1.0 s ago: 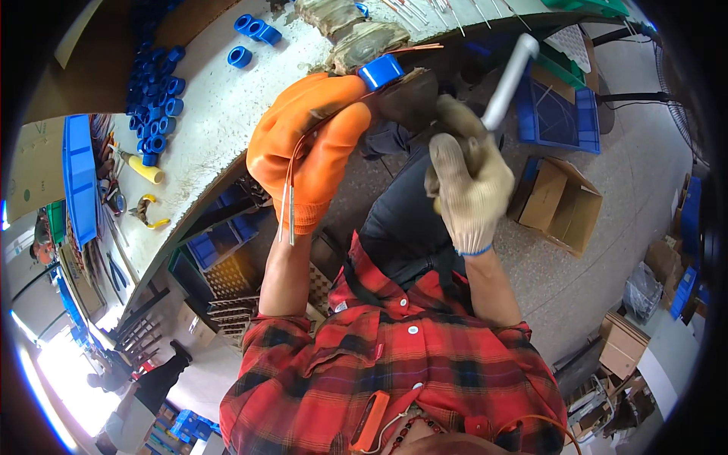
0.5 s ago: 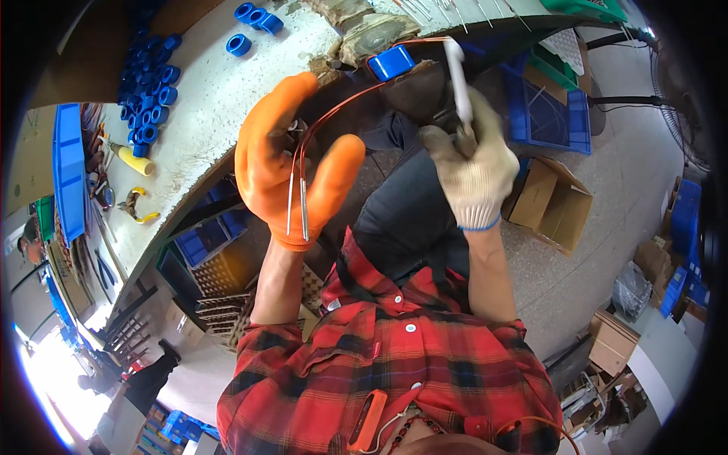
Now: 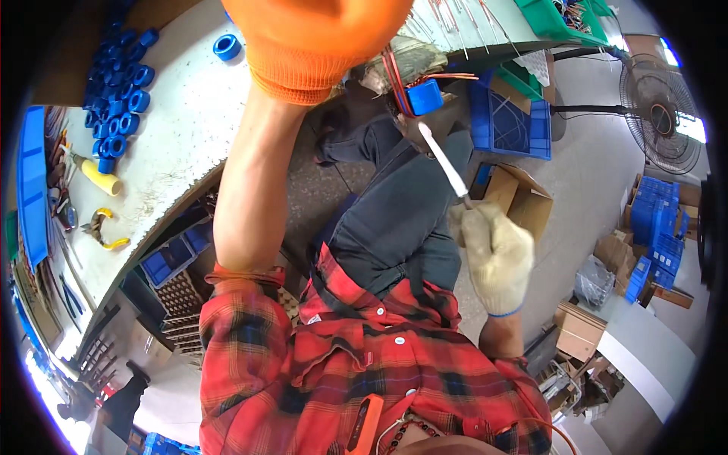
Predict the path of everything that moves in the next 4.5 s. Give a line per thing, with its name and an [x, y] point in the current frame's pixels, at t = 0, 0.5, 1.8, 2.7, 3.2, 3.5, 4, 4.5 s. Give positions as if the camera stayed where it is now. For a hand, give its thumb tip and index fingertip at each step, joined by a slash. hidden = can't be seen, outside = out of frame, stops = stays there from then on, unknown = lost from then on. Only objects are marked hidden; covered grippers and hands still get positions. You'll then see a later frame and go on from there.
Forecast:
white hook tool with yellow handle: [457, 185] [445, 134] [429, 126] [426, 135] [528, 197] [445, 240] [505, 156] [431, 141]
bundle of copper wires: [396, 82] [393, 81] [388, 83] [424, 114] [426, 111] [455, 118] [434, 100] [414, 84]
left hand: outside outside outside outside [343, 73]/[365, 24] [345, 141]/[353, 92] [530, 31]/outside outside
right hand: [455, 211]/[458, 208] [464, 184]/[478, 181] [439, 172]/[450, 168] [446, 194]/[449, 205] [485, 200]/[489, 199] [456, 149]/[454, 131] [490, 186]/[471, 188] [452, 173]/[436, 201]

